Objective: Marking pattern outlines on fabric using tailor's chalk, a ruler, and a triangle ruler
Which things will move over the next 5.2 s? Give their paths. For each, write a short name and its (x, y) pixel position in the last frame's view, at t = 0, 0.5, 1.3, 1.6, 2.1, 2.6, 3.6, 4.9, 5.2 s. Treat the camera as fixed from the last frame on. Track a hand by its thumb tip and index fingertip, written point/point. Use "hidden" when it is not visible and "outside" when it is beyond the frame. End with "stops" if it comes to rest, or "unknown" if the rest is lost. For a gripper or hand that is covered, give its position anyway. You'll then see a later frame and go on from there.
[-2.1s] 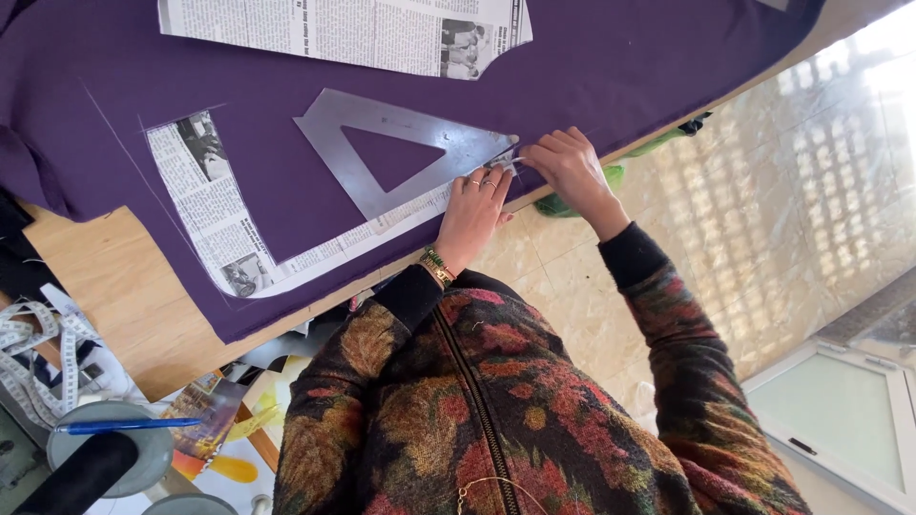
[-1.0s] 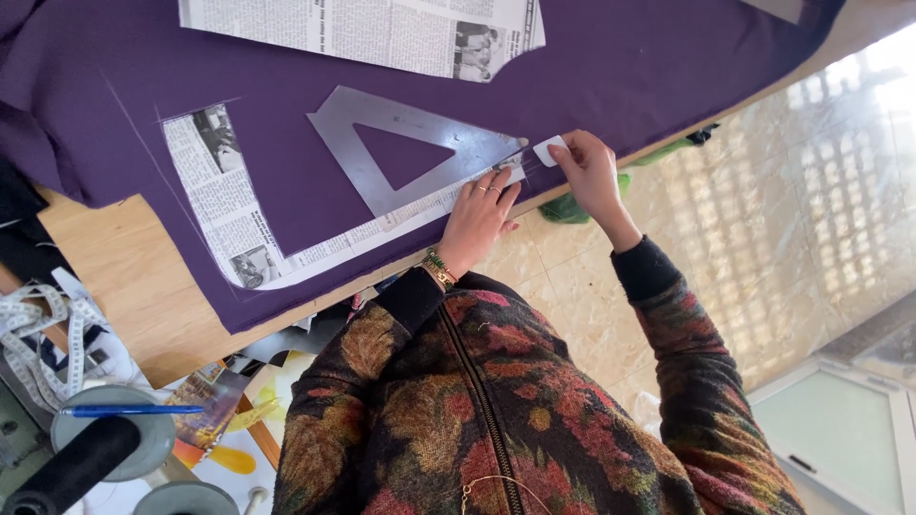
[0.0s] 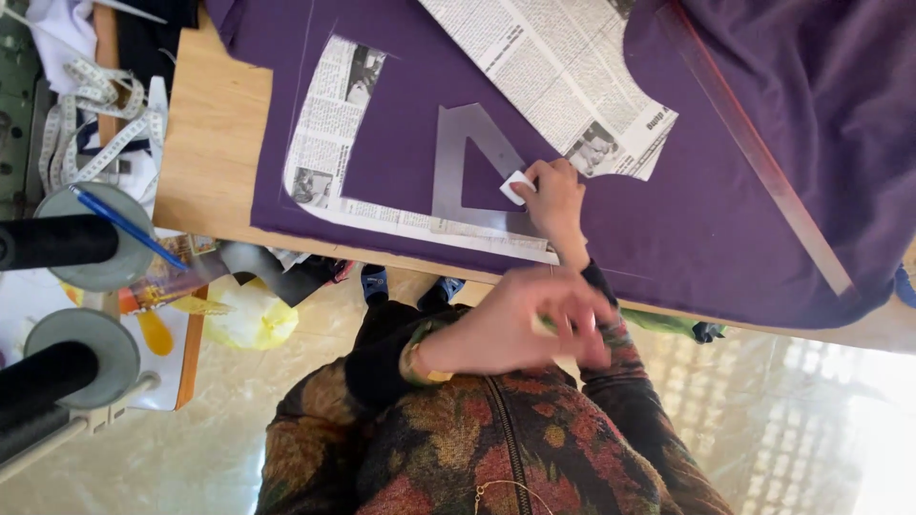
white tailor's chalk: (517, 187) (518, 185) (624, 178) (738, 209) (704, 165) (650, 139) (643, 156) stops
clear triangle ruler: (482, 177) (481, 182) (590, 165) (714, 185) (736, 174) stops
newspaper bodice pattern piece: (558, 64) (558, 64) (558, 64) (558, 64) (558, 64) (538, 59) (491, 134) stops
left hand: (608, 361)/(620, 321) outside outside/(494, 496) (473, 435)/(503, 430) (456, 72)/(451, 59) (457, 74)/(450, 65) (427, 182)/(410, 177) (415, 185)/(413, 183) (411, 190)/(409, 185)
right hand: (516, 185)/(529, 185) (515, 186)/(529, 183) (632, 171)/(629, 178) (752, 203)/(742, 212) (712, 159)/(705, 171) (653, 132)/(656, 146) (639, 150)/(647, 156) stops

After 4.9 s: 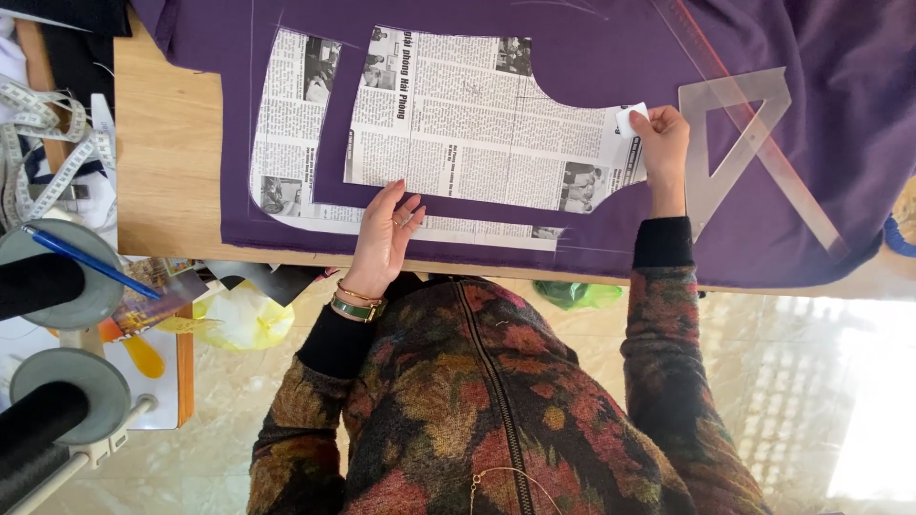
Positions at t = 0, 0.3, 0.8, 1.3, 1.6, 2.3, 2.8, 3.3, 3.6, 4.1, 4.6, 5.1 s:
white tailor's chalk: (633, 120) (634, 122) (706, 183) (706, 187) (711, 186) (715, 180) (668, 155) (646, 149) stops
left hand: (402, 185)/(400, 180) (399, 191)/(395, 183) (451, 229)/(453, 211) (464, 249)/(456, 219) (456, 227)/(437, 185) (442, 226)/(427, 188) (439, 224)/(414, 181) (436, 218)/(408, 169) (434, 219)/(403, 168) (429, 228)/(403, 177) stops
right hand: (629, 113)/(637, 118) (632, 114)/(639, 120) (710, 176)/(716, 189) (710, 180)/(715, 192) (710, 178)/(721, 190) (718, 173)/(727, 186) (675, 147)/(677, 159) (653, 140)/(656, 156) stops

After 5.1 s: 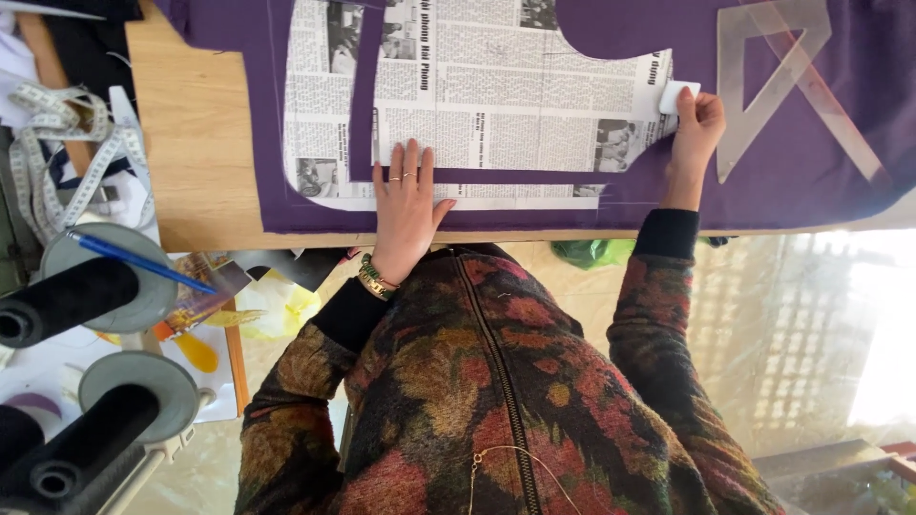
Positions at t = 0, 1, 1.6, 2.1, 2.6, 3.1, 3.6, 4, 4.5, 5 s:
white tailor's chalk: (678, 97) (754, 117) (754, 94) (757, 93) (796, 57) (567, 78) (518, 73) (531, 87) (502, 165) (498, 170)
clear triangle ruler: (764, 69) (762, 69) (753, 66) (753, 68) (773, 40) (543, 105) (492, 87) (499, 91) stops
left hand: (455, 198)/(429, 150) (453, 199)/(440, 156) (446, 203)/(442, 160) (454, 202)/(453, 162) (450, 202)/(449, 163) stops
right hand: (687, 88)/(689, 101) (767, 112)/(762, 126) (757, 85)/(772, 91) (757, 84)/(766, 97) (813, 44)/(804, 52) (564, 75)/(561, 71) (508, 67)/(514, 72) (530, 76)/(535, 82) (502, 160)/(504, 162) (498, 162)/(500, 164)

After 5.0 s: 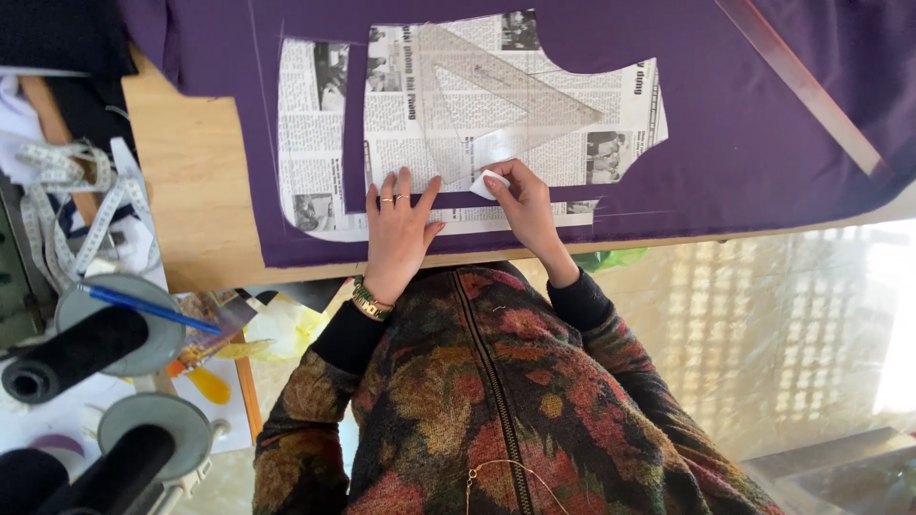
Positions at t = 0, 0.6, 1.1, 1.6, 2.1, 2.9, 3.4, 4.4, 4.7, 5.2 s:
white tailor's chalk: (488, 185) (745, 115) (787, 95) (789, 95) (780, 101) (789, 93) (793, 94) (707, 241) (670, 272) (689, 271)
long red-edged straight ruler: (794, 74) (794, 74) (756, 54) (768, 66) (748, 58) (766, 62) (775, 70) (694, 170) (658, 222) (665, 228)
newspaper bodice pattern piece: (501, 112) (533, 125) stops
left hand: (440, 223)/(435, 180) (587, 186)/(595, 148) (647, 146)/(651, 112) (888, 193)/(882, 223) (689, 131)/(690, 140) (524, 179)/(531, 165) (536, 149)/(542, 127) (676, 161)/(682, 133) (646, 160)/(654, 116) (644, 155)/(652, 112)
right hand: (487, 178)/(489, 179) (760, 102)/(755, 114) (786, 90)/(796, 92) (786, 90)/(799, 92) (778, 96)/(788, 99) (788, 89)/(797, 91) (791, 88)/(796, 95) (713, 236)/(713, 237) (670, 269)/(670, 272) (690, 265)/(689, 269)

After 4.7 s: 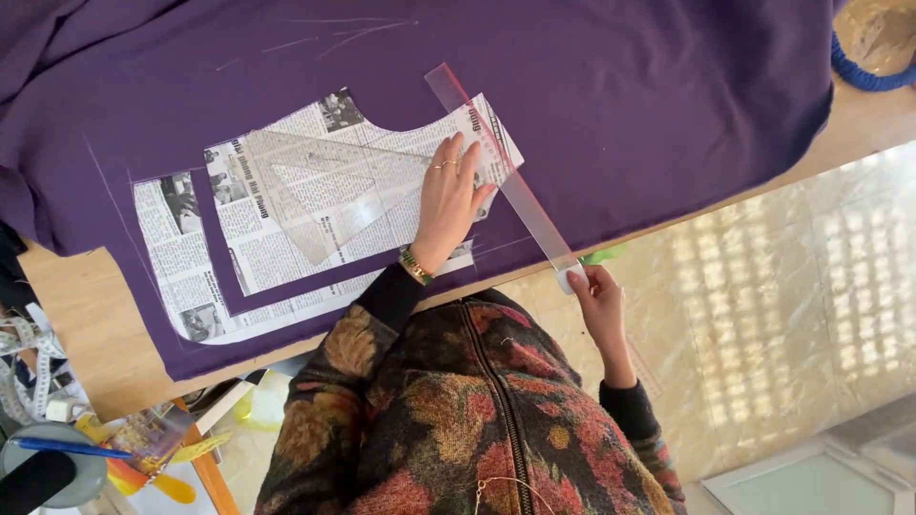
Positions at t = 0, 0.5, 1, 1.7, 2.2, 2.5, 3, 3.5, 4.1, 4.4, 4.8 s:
white tailor's chalk: (571, 278) (592, 271) (590, 263) (596, 257) (543, 142) (518, 110) (492, 97) (615, 238) (624, 173) (626, 145) (518, 185)
long red-edged straight ruler: (544, 232) (555, 234) (554, 219) (544, 204) (538, 202) (535, 198) (535, 199) (549, 212) (608, 122) (611, 126) (603, 134)
left hand: (491, 183)/(477, 144) (495, 176)/(485, 137) (505, 163)/(487, 115) (513, 167)/(490, 113) (514, 170)/(488, 114) (515, 170)/(488, 115) (515, 168)/(483, 118) (513, 166)/(490, 115) (490, 186)/(488, 176) (484, 192)/(499, 172) (486, 189)/(505, 166)
right hand: (569, 275)/(573, 277) (590, 265)/(594, 268) (588, 256)/(593, 260) (588, 248)/(598, 252) (545, 146)/(549, 137) (520, 112)/(526, 91) (501, 96)/(493, 83) (616, 239)/(620, 239) (630, 166)/(632, 174) (628, 142)/(633, 148) (518, 181)/(523, 177)

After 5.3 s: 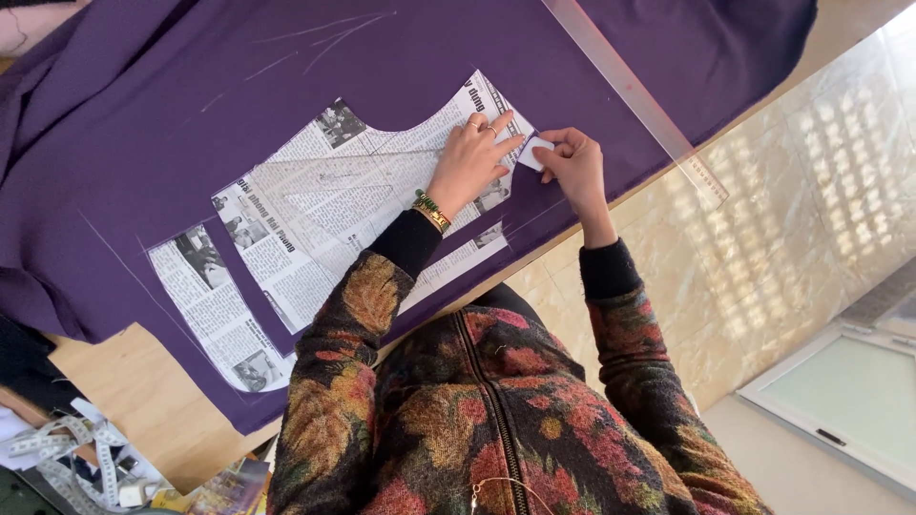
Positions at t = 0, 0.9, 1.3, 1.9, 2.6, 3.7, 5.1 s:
white tailor's chalk: (535, 153) (534, 163) (526, 168) (526, 194) (535, 207) hidden (367, 108)
left hand: (503, 168)/(524, 138) (505, 174)/(524, 139) (504, 175)/(523, 139) (506, 185)/(526, 139) (503, 191)/(525, 142) (506, 199)/(524, 142) (382, 145)/(360, 126)
right hand: (535, 153)/(543, 139) (536, 157)/(542, 147) (528, 165)/(530, 155) (530, 190)/(525, 182) (535, 213)/(533, 199) (542, 184)/(546, 203) (367, 108)/(358, 98)

